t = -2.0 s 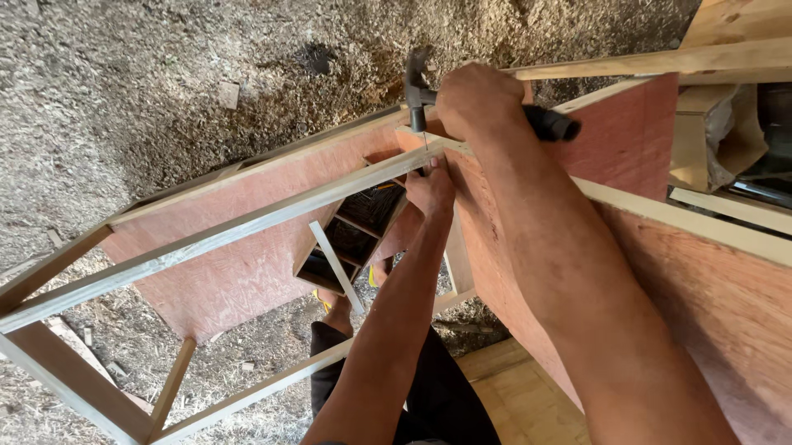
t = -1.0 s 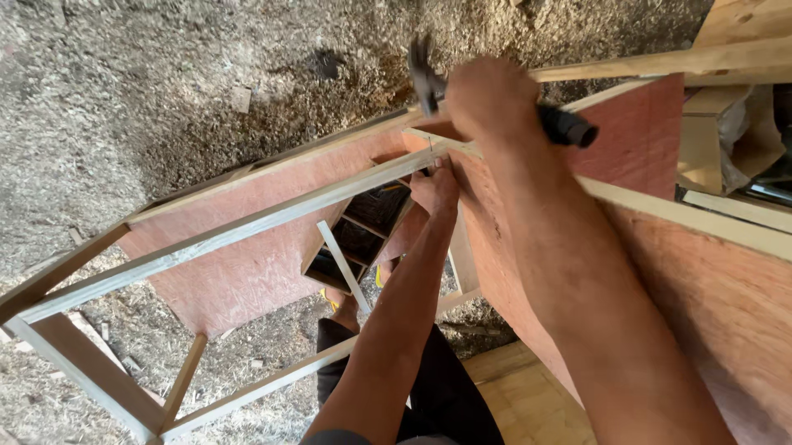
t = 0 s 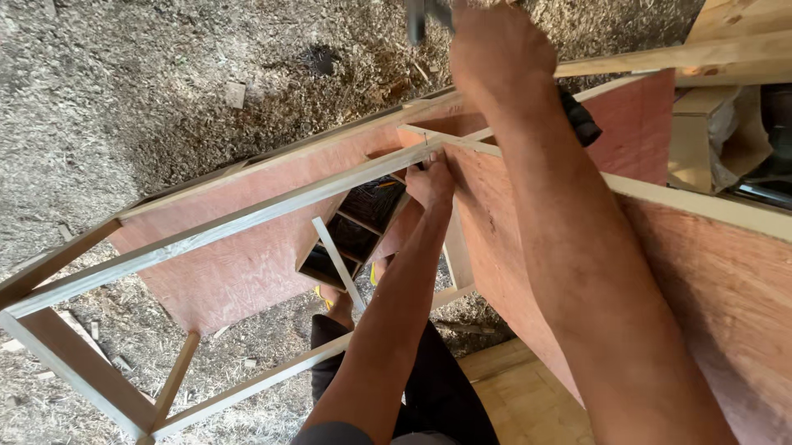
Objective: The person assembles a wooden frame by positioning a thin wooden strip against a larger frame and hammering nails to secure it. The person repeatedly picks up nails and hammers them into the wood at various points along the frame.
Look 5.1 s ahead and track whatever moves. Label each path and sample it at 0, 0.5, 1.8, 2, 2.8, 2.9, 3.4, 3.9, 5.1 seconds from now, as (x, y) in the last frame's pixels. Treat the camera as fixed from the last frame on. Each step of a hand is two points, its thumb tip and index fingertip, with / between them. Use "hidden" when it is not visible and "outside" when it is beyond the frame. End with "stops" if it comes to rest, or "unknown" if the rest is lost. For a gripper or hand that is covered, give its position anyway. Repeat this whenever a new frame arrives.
claw hammer with black grip: (495, 59) (504, 43) (491, 71) (472, 53) (456, 83) (460, 120) (397, 172) (357, 265) (253, 243)
left hand: (433, 138)/(417, 143) (434, 138)/(421, 143) (434, 136)/(417, 141) (435, 137)/(417, 142) (434, 136)/(419, 143) (434, 137)/(421, 146) (377, 174)/(369, 181) (298, 267)/(300, 269) (230, 210)/(233, 209)
right hand: (470, 43)/(475, 49) (476, 25)/(478, 33) (460, 70)/(462, 66) (461, 47)/(464, 23) (443, 88)/(442, 75) (439, 117)/(443, 110) (376, 179)/(395, 178) (344, 276)/(359, 275) (276, 281)/(282, 261)

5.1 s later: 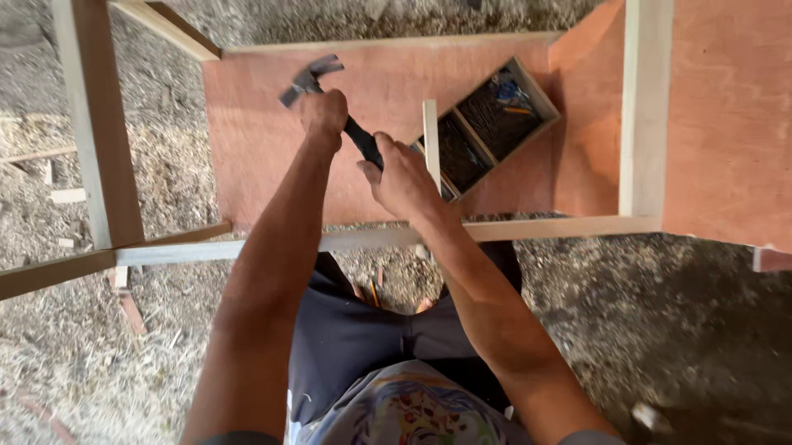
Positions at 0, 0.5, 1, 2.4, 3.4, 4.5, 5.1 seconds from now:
claw hammer with black grip: (350, 127) (363, 122) (373, 128) (501, 95) (490, 99) (492, 108) (464, 121)
left hand: (339, 91)/(340, 99) (354, 118)/(352, 112) (374, 94)/(370, 97) (503, 167)/(508, 157) (473, 153)/(480, 146) (471, 151)/(480, 144) (439, 145)/(435, 133)
right hand: (362, 166)/(377, 148) (369, 156)/(388, 147) (389, 148)/(398, 139) (504, 97)/(508, 113) (522, 88)/(527, 99) (527, 88)/(533, 99) (482, 135)/(498, 137)

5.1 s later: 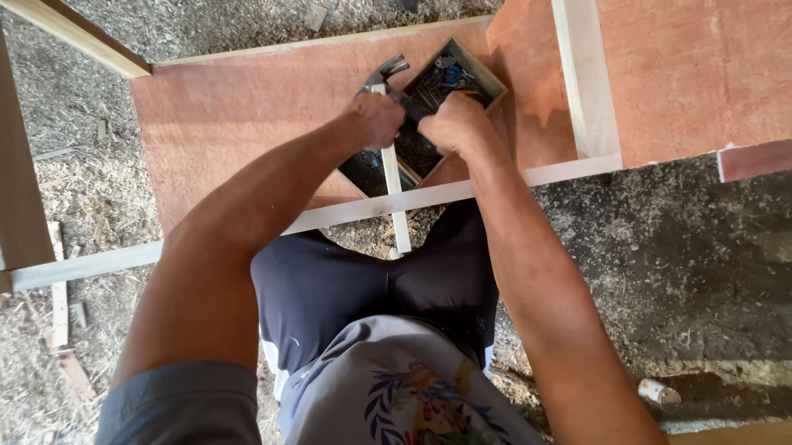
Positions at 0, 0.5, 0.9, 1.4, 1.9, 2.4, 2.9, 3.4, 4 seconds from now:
claw hammer with black grip: (411, 106) (417, 101) (445, 52) (433, 35) (450, 56) (413, 78) (377, 104) (375, 106) (391, 98)
short thin wooden strip: (392, 169) (392, 169) (364, 101) (329, 41) (321, 65) (326, 57) (338, 77) (333, 88) (328, 75)
left hand: (392, 138)/(387, 128) (402, 145)/(387, 149) (374, 97)/(358, 94) outside (314, 6)/(331, 42) outside/(338, 26) (323, 2)/(338, 26) (326, 12)/(335, 21) outside
right hand: (431, 117)/(447, 119) (429, 98)/(453, 118) (464, 56)/(462, 95) (468, 51)/(450, 77) (476, 129)/(452, 144) (377, 119)/(397, 116) (354, 189)/(374, 122) (355, 187)/(378, 129) (355, 151)/(389, 135)

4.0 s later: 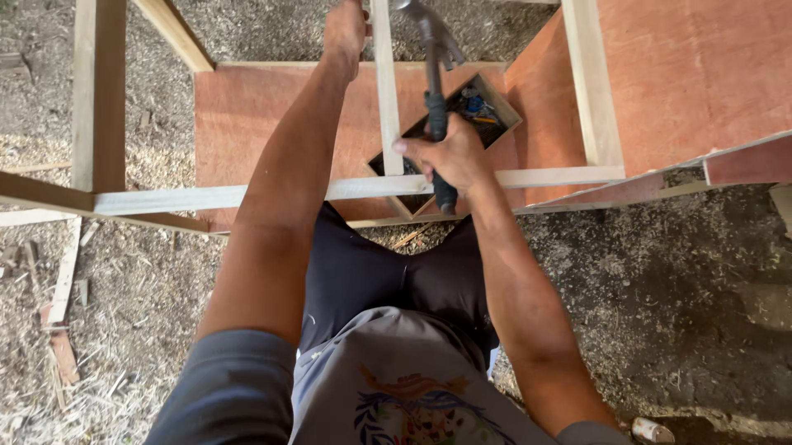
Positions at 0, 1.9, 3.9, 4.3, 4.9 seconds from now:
claw hammer with black grip: (436, 105) (427, 108) (428, 113) (444, 101) (479, 75)
left hand: outside/(379, 11) outside unknown
right hand: (399, 146)/(428, 138) (394, 158)/(421, 140) (401, 142)/(416, 147) (413, 134)/(432, 141) (448, 106)/(458, 106)

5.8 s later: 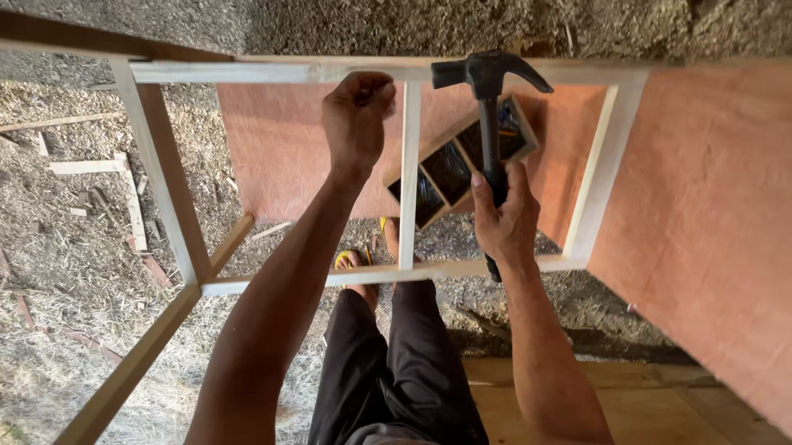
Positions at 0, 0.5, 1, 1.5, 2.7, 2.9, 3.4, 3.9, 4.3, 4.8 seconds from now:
claw hammer with black grip: (491, 155) (517, 33) (518, 1) (522, 10) outside (516, 18) (521, 9) outside outside outside
thin metal nail: (375, 90) (409, 64) stops
left hand: (389, 84)/(391, 78) (414, 50)/(417, 63) (417, 59)/(413, 64) (417, 66)/(415, 68) (396, 58)/(395, 66) (388, 100)/(380, 111) (415, 82)/(413, 91) stops
right hand: (476, 172)/(494, 178) (503, 52)/(531, 49) (511, 17)/(526, 8) (521, 2)/outside outside (519, 23)/(523, 11) (520, 10)/outside outside outside outside

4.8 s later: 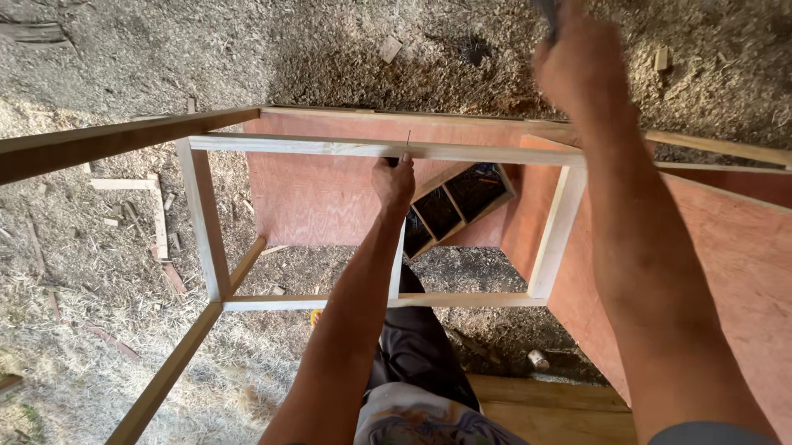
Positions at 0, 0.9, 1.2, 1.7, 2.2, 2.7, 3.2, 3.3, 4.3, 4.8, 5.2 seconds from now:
claw hammer with black grip: (551, 19) (576, 20) (494, 102) (500, 67) (517, 17) (474, 148) (441, 270) (436, 286) (433, 317) (445, 293) (444, 297)
left hand: (408, 148)/(408, 151) (408, 144)/(402, 143) (410, 145)/(401, 142) (410, 140)/(402, 141) (410, 142)/(399, 141) (408, 154)/(407, 164) (392, 293)/(389, 285) (393, 291)/(388, 284) (432, 249)/(432, 242) (458, 197)/(454, 193) (458, 191)/(456, 184)
right hand: (547, 48)/(564, 23) (554, 38)/(564, 24) (510, 93)/(510, 67) (502, 84)/(494, 60) (500, 45)/(508, 23) (468, 159)/(477, 155) (427, 275)/(435, 273) (422, 288)/(430, 288) (418, 316)/(421, 316) (432, 288)/(437, 287) (433, 293)/(434, 292)

